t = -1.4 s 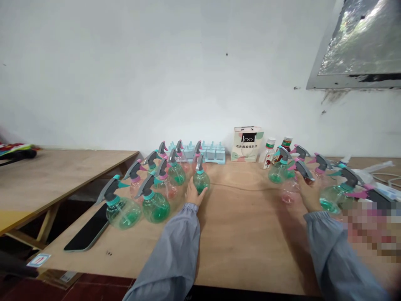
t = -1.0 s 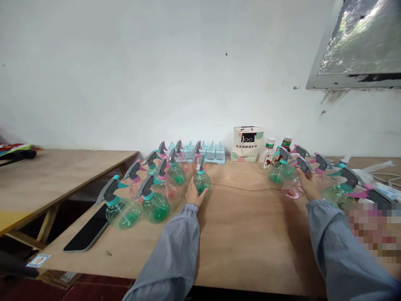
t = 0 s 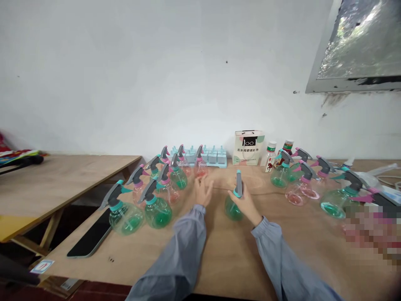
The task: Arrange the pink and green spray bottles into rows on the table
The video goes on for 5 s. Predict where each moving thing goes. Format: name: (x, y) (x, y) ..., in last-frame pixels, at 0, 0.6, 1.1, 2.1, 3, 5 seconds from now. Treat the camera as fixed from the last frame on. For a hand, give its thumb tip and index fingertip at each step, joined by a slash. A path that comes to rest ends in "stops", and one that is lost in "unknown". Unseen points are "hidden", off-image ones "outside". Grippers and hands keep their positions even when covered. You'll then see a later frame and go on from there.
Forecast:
green spray bottle: (235, 204) (242, 198) (247, 218) (244, 221) (242, 215) (323, 210)
pink spray bottle: (200, 166) (203, 172) (210, 188) stops
left hand: (214, 184)/(209, 175) (210, 173)/(210, 167) (220, 198)/(218, 186) stops
right hand: (228, 190)/(235, 179) (242, 188)/(242, 184) (249, 190)/(237, 185) (244, 198)/(238, 195) (245, 193)/(238, 188) (321, 196)/(365, 201)

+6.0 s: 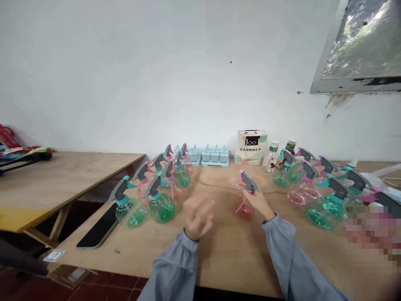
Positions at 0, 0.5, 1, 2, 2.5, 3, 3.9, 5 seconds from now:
pink spray bottle: (238, 202) (246, 209) (252, 217) (252, 223) (250, 221) (248, 219) (245, 215) hidden
green spray bottle: (161, 206) (161, 206) (205, 198) (207, 190) stops
left hand: (209, 216)/(212, 205) (164, 203)/(142, 197) (209, 203)/(199, 190) (214, 197)/(202, 182) stops

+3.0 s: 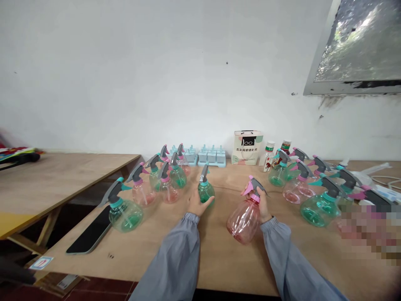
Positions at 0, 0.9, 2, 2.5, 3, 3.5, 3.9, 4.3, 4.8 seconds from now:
pink spray bottle: (245, 217) (242, 214) hidden (345, 232) stops
green spray bottle: (205, 190) (205, 189) (205, 190) (205, 190) (214, 195) (228, 203) (232, 208) (240, 215) (235, 215)
pink spray bottle: (169, 189) (169, 189) (169, 189) (169, 189) (169, 189) (169, 189) (166, 188) (198, 190) (198, 189)
left hand: (211, 197)/(199, 182) (211, 197)/(199, 181) (211, 197)/(199, 182) (211, 197)/(198, 182) (216, 202)/(208, 185) (214, 200)/(206, 185) (178, 188)/(160, 182) (203, 195)/(192, 184) (204, 195)/(194, 184)
right hand: (255, 186)/(248, 189) (253, 185)/(243, 181) unknown

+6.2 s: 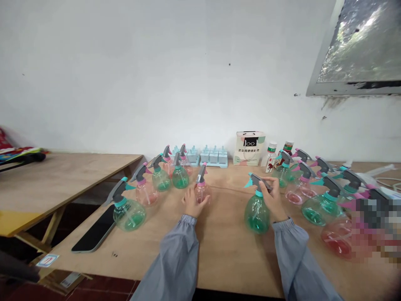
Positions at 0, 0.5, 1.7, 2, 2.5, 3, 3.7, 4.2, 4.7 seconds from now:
green spray bottle: (258, 211) (264, 200) (262, 171) stops
pink spray bottle: (201, 190) (202, 190) (202, 190) (211, 194) (230, 204) (235, 208) (244, 209) (247, 216) (245, 219)
green spray bottle: (180, 175) (180, 175) (180, 175) (180, 175) (180, 175) (181, 174) (210, 193) stops
left hand: (206, 196)/(197, 185) (206, 196)/(197, 185) (208, 197)/(199, 186) (217, 202)/(206, 186) (217, 200)/(209, 184) (189, 176)/(185, 166) (216, 199)/(214, 187) stops
right hand: (260, 181)/(264, 179) (260, 191)/(275, 182) (255, 178)/(272, 173) (240, 190)/(249, 179) (226, 192)/(233, 177) (234, 193)/(234, 187) (249, 187)/(242, 186) (249, 190)/(237, 184) (248, 190)/(241, 185)

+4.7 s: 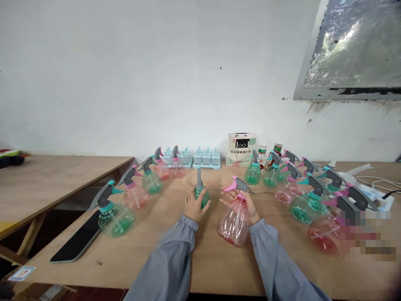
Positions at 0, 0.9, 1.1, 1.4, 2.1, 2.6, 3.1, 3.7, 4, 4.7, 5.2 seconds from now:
pink spray bottle: (235, 219) (232, 221) (229, 221) (228, 216) (237, 204) (266, 192) (263, 185) (259, 182) stops
green spray bottle: (201, 194) (201, 195) (201, 194) (200, 194) (201, 194) (201, 195) (201, 194) (224, 210) (228, 206) (231, 206) (232, 216)
pink spray bottle: (177, 167) (177, 167) (177, 167) (177, 167) (177, 167) (177, 167) (177, 167) (177, 167) (177, 167) (187, 170) (190, 193)
left hand: (207, 200)/(204, 188) (207, 201)/(205, 188) (207, 201)/(205, 188) (207, 201)/(205, 188) (207, 201)/(205, 188) (207, 201)/(205, 188) (207, 201)/(205, 188) (230, 231)/(230, 210) unknown
right hand: (238, 191)/(232, 186) (234, 196)/(231, 194) (232, 197)/(229, 195) (235, 193)/(232, 192) (245, 184)/(242, 184) (269, 175)/(270, 173) (262, 171)/(274, 164) (214, 195)/(222, 180) (222, 192)/(227, 181) (230, 185)/(228, 183) (234, 186)/(223, 185)

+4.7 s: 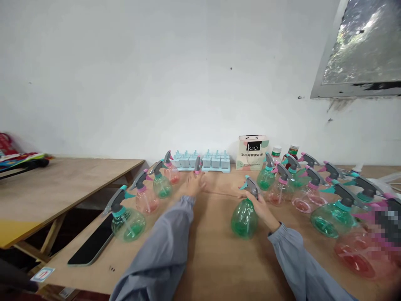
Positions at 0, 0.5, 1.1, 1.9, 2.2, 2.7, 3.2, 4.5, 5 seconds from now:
green spray bottle: (244, 215) (247, 227) (245, 230) (236, 230) (235, 231) (265, 220) (298, 213) stops
pink spray bottle: (197, 176) (202, 200) (203, 200) (203, 201) (204, 200) (203, 200) (203, 201) (231, 217) (237, 222)
green spray bottle: (127, 222) (127, 222) (127, 222) (127, 222) (127, 222) (127, 222) (127, 222) (127, 222) (137, 230)
left hand: (203, 182)/(203, 174) (210, 210)/(211, 197) (211, 211)/(210, 198) (211, 211)/(210, 197) (211, 211)/(211, 197) (211, 211)/(210, 198) (211, 211)/(210, 198) (151, 198)/(118, 195) (146, 222)/(139, 212)
right hand: (244, 192)/(240, 189) (248, 194)/(236, 192) (247, 196)/(238, 198) (245, 200)/(237, 198) (241, 201)/(234, 200) (270, 199)/(270, 196) (299, 194)/(301, 191) (226, 202)/(228, 184) (237, 199)/(231, 192)

